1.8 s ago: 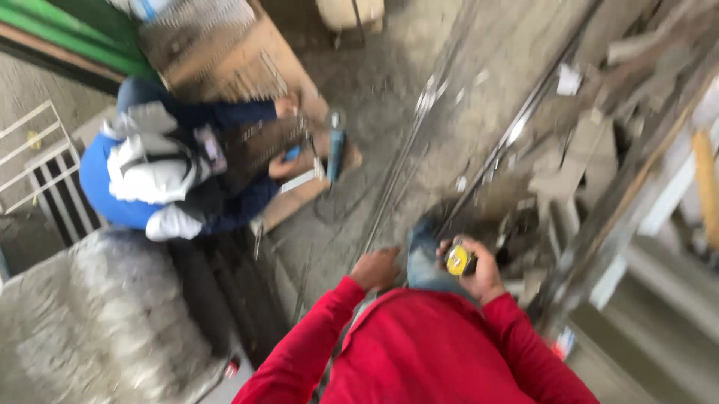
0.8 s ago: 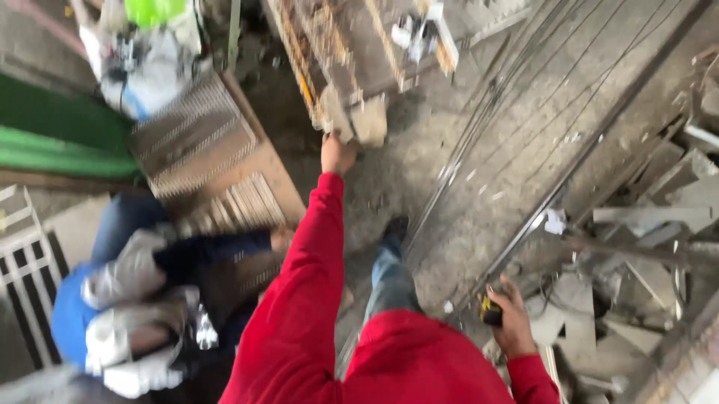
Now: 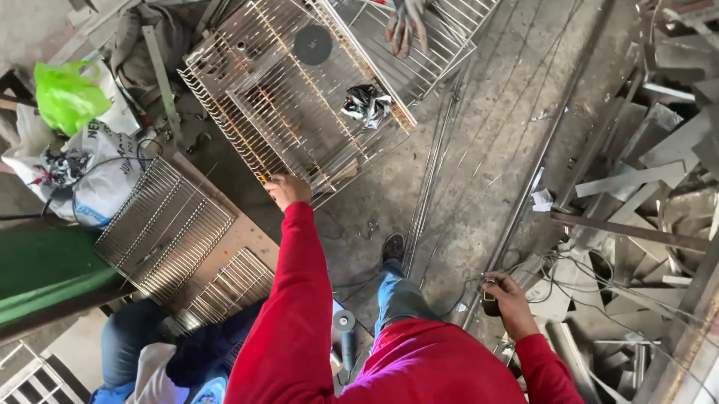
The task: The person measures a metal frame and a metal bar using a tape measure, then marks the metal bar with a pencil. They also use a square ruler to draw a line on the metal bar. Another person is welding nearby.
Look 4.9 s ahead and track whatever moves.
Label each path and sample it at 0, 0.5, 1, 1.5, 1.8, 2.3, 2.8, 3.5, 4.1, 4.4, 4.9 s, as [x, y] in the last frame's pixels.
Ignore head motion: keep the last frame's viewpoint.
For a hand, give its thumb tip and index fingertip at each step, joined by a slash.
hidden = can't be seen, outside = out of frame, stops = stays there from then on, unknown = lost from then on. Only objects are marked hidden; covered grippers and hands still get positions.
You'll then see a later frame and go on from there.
yellow and black tape measure: [491, 300] [505, 321] [508, 328] [502, 316] [497, 299] [466, 150] [431, 75] outside [392, 186] [464, 332] outside
short yellow pencil: [265, 177] hidden hidden hidden hidden hidden hidden [282, 193] [383, 232] hidden hidden
steel square ruler with red label: hidden outside outside outside outside outside outside outside [368, 200] [452, 357] outside
left hand: [294, 182]/[277, 178] [281, 179]/[272, 182] [268, 173]/[264, 178] [285, 177]/[269, 178] [281, 177]/[257, 174] [273, 180]/[262, 178] [290, 206]/[270, 191] [301, 202]/[300, 203] [385, 208]/[369, 207] [447, 354]/[457, 346] outside
right hand: [484, 285]/[487, 276] [499, 307]/[498, 302] [503, 319]/[504, 308] [495, 308]/[496, 298] [488, 283]/[484, 283] [450, 155]/[455, 150] [387, 11]/outside outside [391, 206]/[371, 192] [483, 351]/[454, 344] outside

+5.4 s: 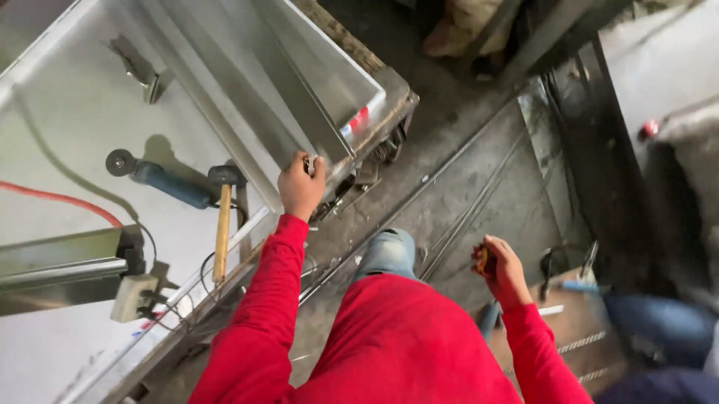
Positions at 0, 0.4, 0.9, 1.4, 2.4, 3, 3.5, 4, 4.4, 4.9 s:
yellow and black tape measure: [483, 259] [513, 186] [534, 70] outside outside outside outside outside outside outside
short yellow pencil: hidden [291, 135] [320, 71] outside [325, 106] [262, 22] [280, 22] outside outside [295, 19]
steel square ruler with red label: [309, 165] [301, 151] [293, 138] stops
long folded steel bar: [298, 84] [298, 84] [298, 84] [298, 84] [298, 84] [291, 63] [289, 36] [293, 6] [294, 18] [295, 21]
left hand: [317, 159]/[310, 163] [289, 143]/[293, 136] [320, 72]/[325, 70] outside [324, 100]/[307, 114] [273, 26]/[258, 33] [296, 23]/[272, 30] outside [296, 13]/[290, 17] outside/[274, 7]
right hand: [487, 239]/[483, 242] [507, 167]/[506, 170] [524, 59]/[530, 58] [461, 6]/outside outside outside outside outside outside outside

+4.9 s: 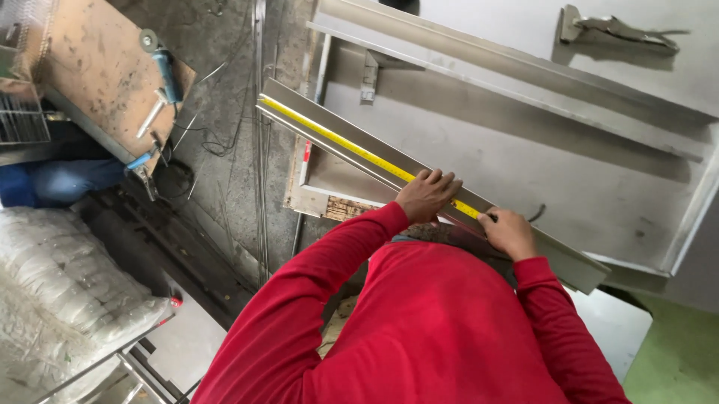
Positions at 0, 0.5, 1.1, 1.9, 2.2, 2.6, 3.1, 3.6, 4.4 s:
yellow and black tape measure: [493, 220] [569, 261] [579, 278] [584, 288] stops
short yellow pencil: [432, 189] [416, 182] [473, 208] [565, 249] [565, 247] [568, 251] stops
long folded steel bar: [430, 187] [394, 169] [404, 176] stops
left hand: [437, 227]/[459, 186] [401, 190]/[423, 168] [409, 203]/[432, 165] [565, 261]/[567, 261] [566, 259]/[568, 262] [570, 262]/[568, 264] [570, 263]/[568, 267] [569, 263]/[570, 263] [577, 265]/[565, 267]
right hand: [479, 215]/[486, 218] [561, 255]/[560, 259] [569, 272]/[569, 275] [573, 277]/[565, 278] stops

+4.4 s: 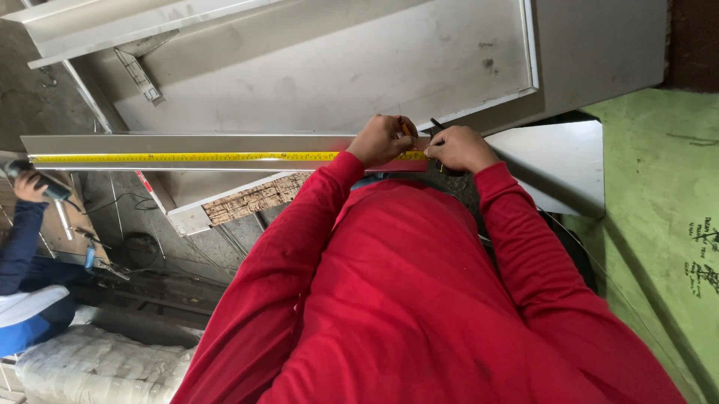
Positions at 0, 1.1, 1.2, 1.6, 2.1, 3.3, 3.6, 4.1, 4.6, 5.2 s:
yellow and black tape measure: [443, 158] [441, 157] [441, 157] [441, 157] [441, 157] [434, 189] [407, 181] [355, 164] [344, 134] [330, 106]
short yellow pencil: [404, 129] [409, 134] [406, 139] [398, 129] [403, 138] [310, 144] [305, 205] [110, 201] [87, 193] [213, 191]
long folded steel bar: [227, 153] [227, 153] [227, 153] [227, 153] [227, 153] [227, 153] [227, 153] [227, 153] [227, 153] [207, 158]
left hand: [415, 140]/[411, 147] [418, 142]/[414, 144] [420, 141]/[416, 142] [410, 134]/[416, 129] [411, 146]/[418, 140] [334, 131]/[337, 120] [337, 191]/[345, 163] [136, 242]/[148, 212] [67, 167]/[114, 143] [225, 186]/[204, 168]
right hand: [425, 153]/[428, 155] [425, 151]/[427, 154] [427, 151]/[428, 153] [425, 151]/[426, 154] [424, 151]/[427, 153] [402, 183]/[406, 185] [373, 174]/[376, 174] [320, 165]/[326, 156] [308, 124]/[314, 119] [298, 84]/[305, 74]

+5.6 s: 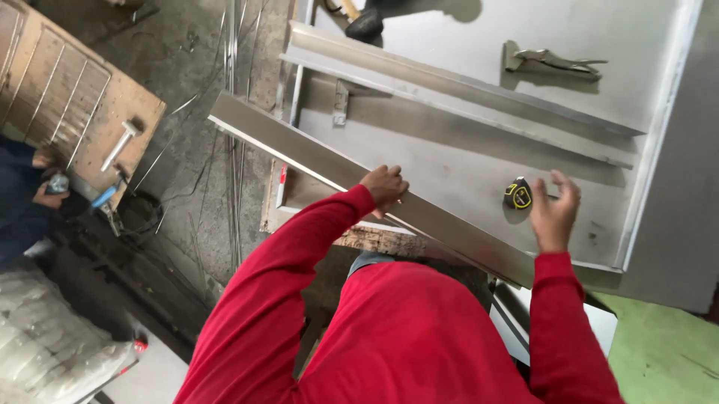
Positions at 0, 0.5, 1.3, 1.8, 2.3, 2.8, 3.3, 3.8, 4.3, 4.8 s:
short yellow pencil: [397, 200] [400, 202] [405, 206] [349, 115] [324, 151] [294, 194] [312, 206] [225, 173] [242, 157] [265, 146]
steel square ruler with red label: [343, 101] [343, 101] [343, 101] [343, 101] [358, 101] [296, 167] [302, 161] [287, 150] [282, 146] [278, 141]
long folded steel bar: [376, 196] [427, 98] [409, 196] [430, 204] [445, 229] [449, 224] [432, 217] stops
left hand: [381, 212]/[396, 190] [472, 101]/[445, 65] [425, 202]/[406, 207] [352, 123]/[337, 115] [365, 111]/[356, 112] [314, 192]/[308, 198] [323, 210]/[319, 215] [236, 169]/[244, 178] [244, 164]/[249, 150] [262, 161]/[266, 148]
right hand: [537, 182]/[554, 176] [450, 216]/[494, 172] [513, 238]/[511, 221] [406, 218]/[427, 179] [409, 232]/[427, 199] [381, 218]/[409, 184] [299, 182]/[299, 161] [282, 179]/[287, 151] [287, 178]/[274, 153] [281, 177]/[271, 150]

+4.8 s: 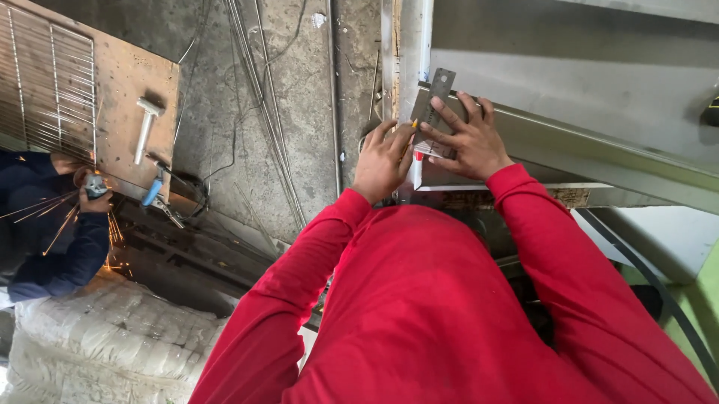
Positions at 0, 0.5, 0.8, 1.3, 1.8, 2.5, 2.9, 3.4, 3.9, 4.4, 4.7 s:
short yellow pencil: [412, 127] [414, 126] [414, 125] [417, 112] [422, 97] [414, 122] [413, 124] [417, 113] [421, 101] [380, 105] hidden
steel square ruler with red label: [433, 118] [433, 118] [433, 117] [433, 117] [433, 117] [433, 118] [431, 119] [434, 117] [434, 118] [437, 106] [516, 88]
long folded steel bar: [573, 151] [573, 151] [573, 151] [573, 151] [573, 151] [573, 151] [573, 151] [573, 151] [573, 151] [573, 151] [590, 158]
left hand: [411, 147]/[415, 129] [410, 147]/[416, 129] [410, 146]/[416, 130] [414, 132]/[421, 117] [419, 117]/[425, 103] [409, 144]/[417, 129] [410, 145]/[416, 133] [425, 114]/[429, 100] [419, 119]/[421, 107] [395, 103]/[389, 113] [428, 71]/[417, 90]
right hand: [430, 159]/[417, 129] [429, 158]/[416, 128] [429, 158]/[416, 128] [433, 156]/[416, 127] [437, 157]/[417, 127] [435, 157]/[419, 128] [434, 157]/[418, 129] [435, 154]/[418, 129] [436, 155]/[418, 128] [447, 143]/[442, 121] [518, 118]/[522, 97]

